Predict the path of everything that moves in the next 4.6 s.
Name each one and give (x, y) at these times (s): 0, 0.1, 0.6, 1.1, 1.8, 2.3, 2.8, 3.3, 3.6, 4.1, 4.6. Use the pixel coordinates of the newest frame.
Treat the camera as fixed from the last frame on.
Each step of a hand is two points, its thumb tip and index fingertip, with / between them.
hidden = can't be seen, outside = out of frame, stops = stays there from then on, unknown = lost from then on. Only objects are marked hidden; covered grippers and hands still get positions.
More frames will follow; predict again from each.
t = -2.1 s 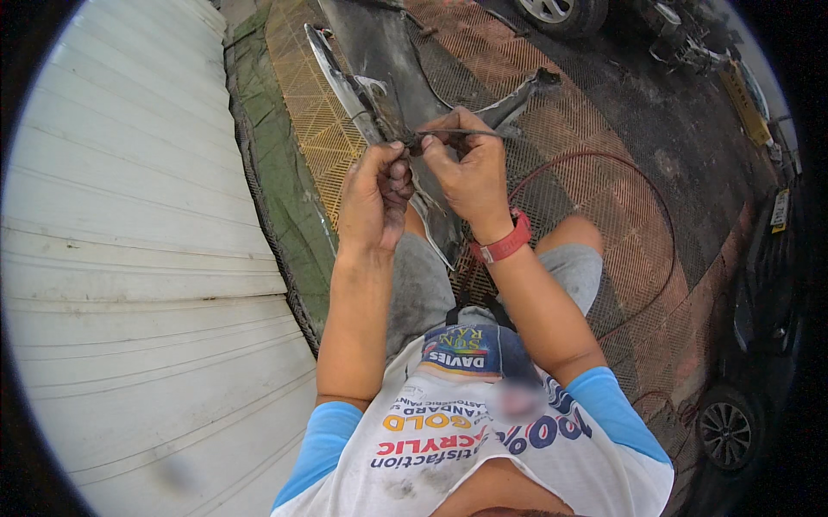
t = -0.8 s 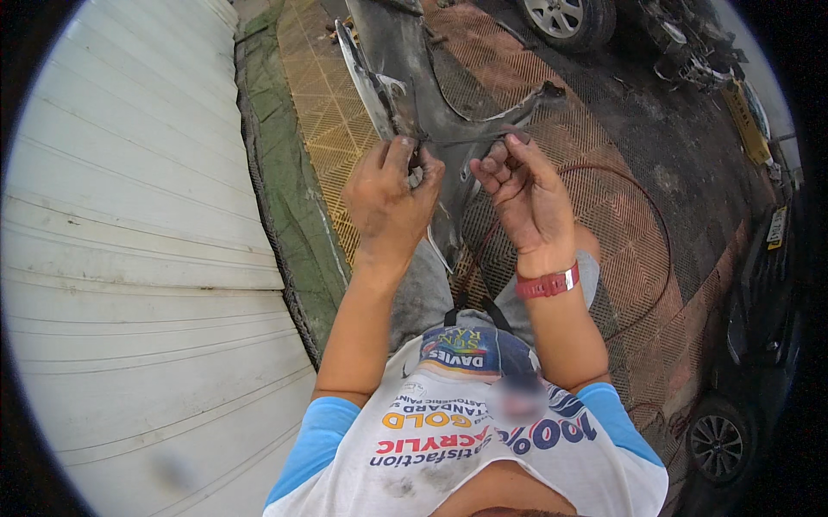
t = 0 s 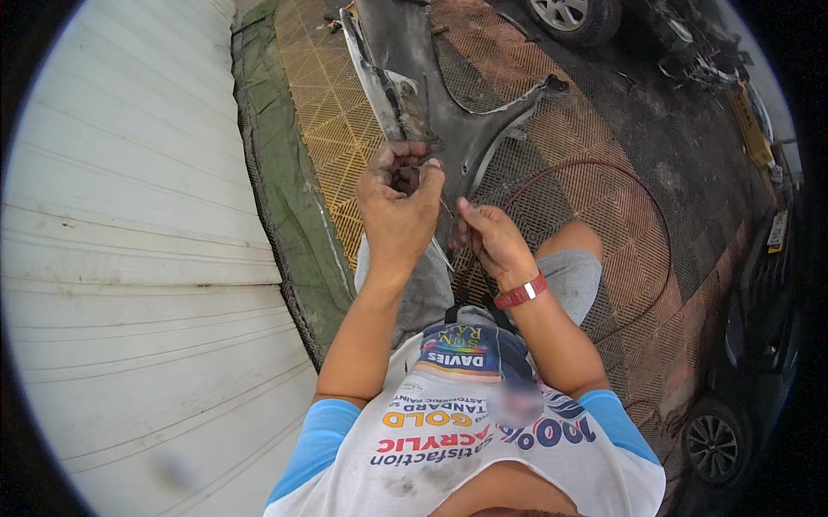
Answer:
white car fender panel with gray underside: (420, 85) (421, 88) (411, 93) (401, 99) (408, 86) (392, 76) (402, 75) (410, 70) (411, 72) (418, 73) (422, 71)
thin dark wire: (445, 207) (444, 198) (441, 161) (449, 133) (464, 141) (450, 133) (446, 135) (457, 138) (466, 135) (465, 131) (455, 143)
left hand: (435, 164)/(422, 155) (437, 165)/(423, 156) (432, 178)/(428, 174) (317, 195)/(314, 187) (392, 166)/(378, 147) (441, 147)/(435, 135) (443, 154)/(436, 143) (440, 146)/(428, 137) (442, 143)/(435, 143) (443, 146)/(437, 142) (426, 143)/(434, 129)
right hand: (473, 199)/(460, 222) (512, 215)/(479, 223) (449, 160)/(449, 137) (454, 142)/(461, 125) (479, 155)/(486, 144) (465, 146)/(469, 135) (454, 148)/(463, 137) (457, 145)/(451, 128) (456, 145)/(452, 130) (459, 134)/(453, 132) (459, 147)/(468, 134)

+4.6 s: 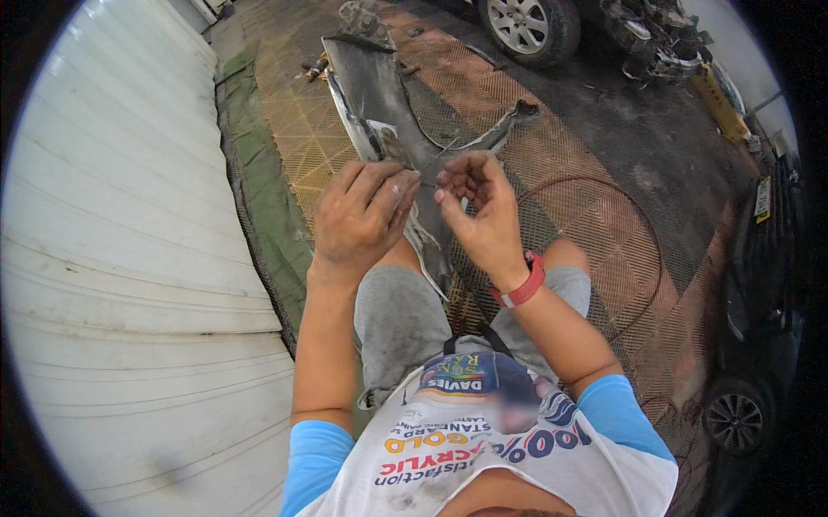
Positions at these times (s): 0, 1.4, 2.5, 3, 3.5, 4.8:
white car fender panel with gray underside: (393, 121) (390, 145) (386, 142) (381, 140) (377, 131) (378, 130)
thin dark wire: (430, 185) (450, 174) (441, 174) (431, 181) (430, 173) (421, 190)
left hand: (403, 187)/(409, 175) (421, 187)/(442, 176) (421, 178)/(437, 182) (410, 185)/(412, 187) (412, 175)/(413, 182) (408, 180)/(408, 187)
right hand: (434, 188)/(441, 174) (451, 196)/(462, 195) (445, 195)/(439, 183) (442, 195)/(444, 182) (423, 197)/(447, 176) (429, 198)/(429, 193)

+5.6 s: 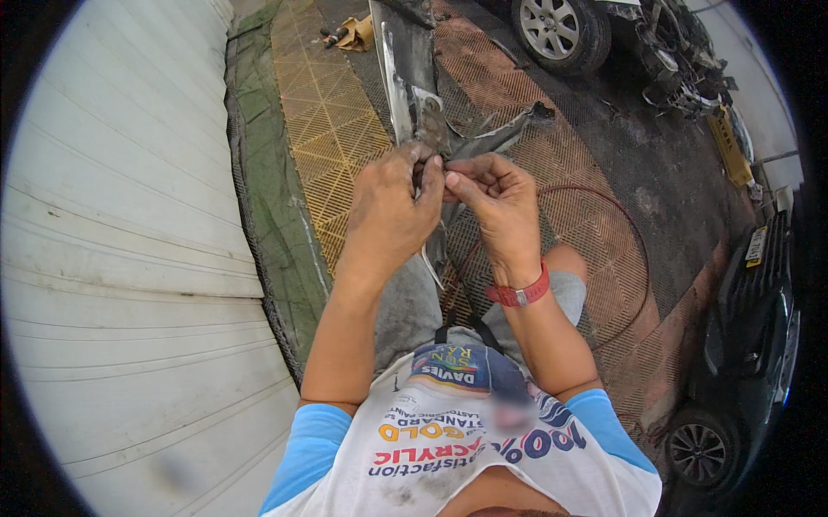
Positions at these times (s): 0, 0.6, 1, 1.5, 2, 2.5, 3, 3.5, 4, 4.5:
thin dark wire: (446, 168) (449, 176) (461, 166) (457, 162) (459, 161) (464, 159) (464, 159) (449, 164) (473, 160) (463, 163)
left hand: (437, 160)/(431, 164) (444, 181)/(432, 182) (444, 166)/(433, 172) (443, 151)/(430, 151) (432, 163)/(425, 160) (428, 155)/(420, 150) (449, 187)/(442, 174) (441, 162)/(434, 155) (441, 164)/(444, 163) (448, 168)/(440, 166)
right hand: (450, 177)/(451, 167) (457, 172)/(457, 162) (467, 169)/(466, 166) (469, 166)/(467, 164) (453, 170)/(455, 156) (449, 169)/(452, 153) (471, 167)/(477, 149) (468, 172)/(474, 162) (466, 168)/(479, 162) (467, 168)/(470, 162)

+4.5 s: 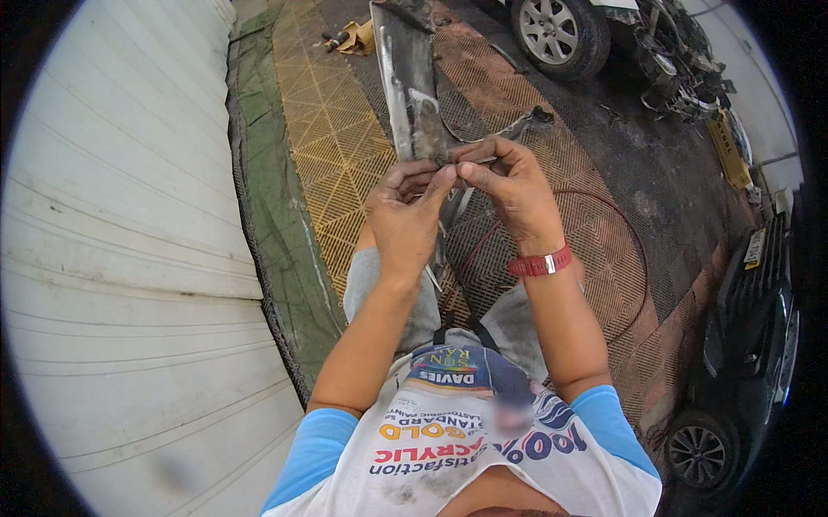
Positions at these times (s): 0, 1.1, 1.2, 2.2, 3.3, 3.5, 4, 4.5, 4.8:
thin dark wire: (458, 164) (455, 165) (461, 171) (452, 174) (440, 173) (435, 184) (448, 163) (444, 166) (443, 158)
left hand: (443, 169)/(436, 167) (439, 165)/(432, 169) (442, 170)/(436, 171) (442, 174)/(436, 177) (432, 186)/(420, 180) (427, 192)/(423, 180) (407, 166)/(410, 160) (420, 161)/(410, 162) (426, 161)/(418, 157)
right hand: (462, 168)/(465, 163) (460, 180)/(469, 151) (453, 184)/(465, 157) (458, 185)/(458, 170) (451, 175)/(453, 165) (441, 179)/(444, 162) (452, 183)/(457, 172) (450, 186)/(454, 183) (452, 163)/(450, 163)

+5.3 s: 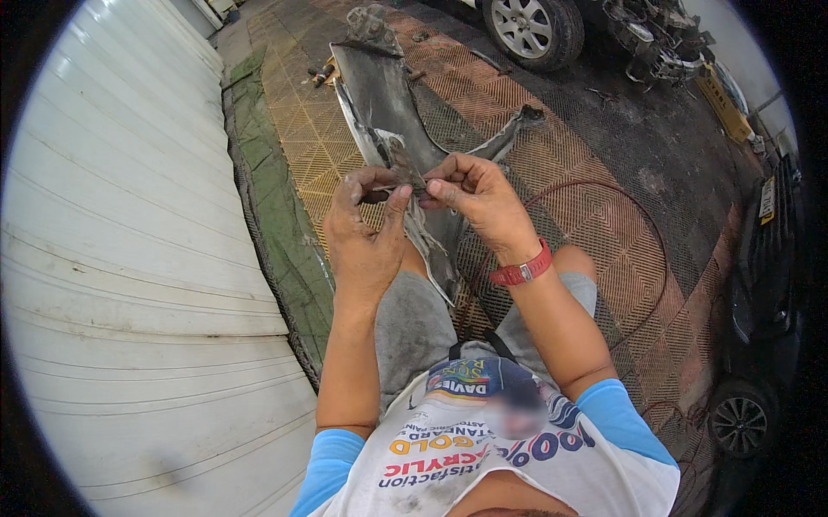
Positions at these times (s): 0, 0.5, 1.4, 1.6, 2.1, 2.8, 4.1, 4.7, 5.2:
white car fender panel with gray underside: (393, 132) (394, 132) (403, 134) (401, 134) (415, 142) (406, 162) (373, 75) (535, 116) (570, 164)
thin dark wire: (419, 186) (423, 190) (430, 231) (415, 230) (463, 255) hidden hidden hidden hidden
left hand: (411, 191)/(393, 180) (419, 196)/(407, 192) (423, 221)/(408, 214) (425, 234)/(412, 223) (458, 264)/(449, 256) (362, 278)/(326, 239) (339, 106)/(308, 98) (511, 177)/(489, 142) (476, 260)/(465, 226)
right hand: (430, 187)/(428, 183) (435, 190)/(426, 179) (454, 206)/(465, 198) (428, 228)/(436, 208) (460, 195)/(458, 194) (496, 280)/(496, 282) (511, 103)/(511, 94) (614, 101)/(609, 134) (704, 131)/(695, 187)

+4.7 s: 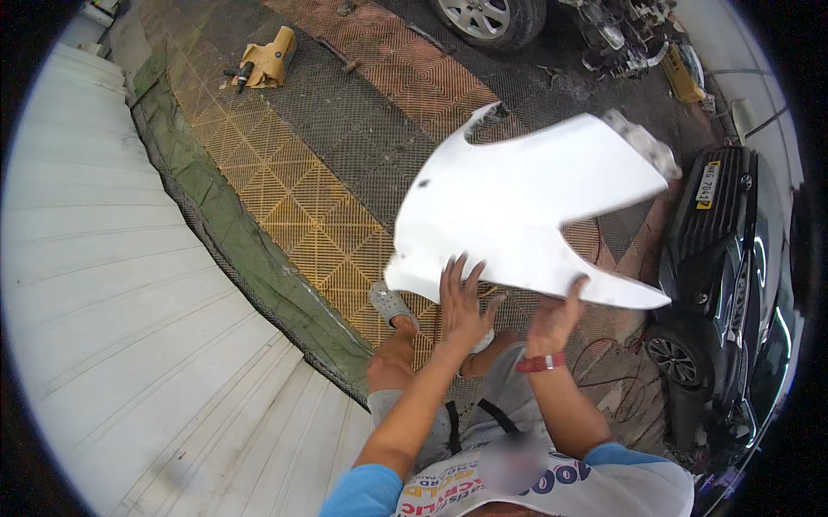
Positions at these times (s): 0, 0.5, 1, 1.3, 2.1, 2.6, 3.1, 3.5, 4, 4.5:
white car fender panel with gray underside: (511, 207) (531, 231) (313, 83) (273, 164) (307, 218) (312, 227) (306, 235) stops
hammer with dark gray handle: (430, 37) (430, 37) (430, 37) (430, 37) (430, 37) (430, 37) (429, 48) (434, 52) (370, 79) (369, 93)
left hand: (495, 292)/(479, 264) (468, 332)/(454, 302) (386, 219)/(357, 215) (288, 213)/(282, 216) (281, 278)/(272, 283) (297, 284)/(292, 298) (304, 283)/(313, 297) (287, 296)/(294, 309) (297, 299)/(306, 310) (301, 302)/(309, 314)
right hand: (583, 276)/(571, 268) (638, 290)/(622, 288) (236, 92)/(262, 80) (212, 185)/(217, 141) (578, 131)/(584, 126) (460, 40)/(447, 33) (460, 60)/(450, 55) (445, 62)/(437, 61) (393, 91)/(395, 87) (390, 98)/(389, 93)

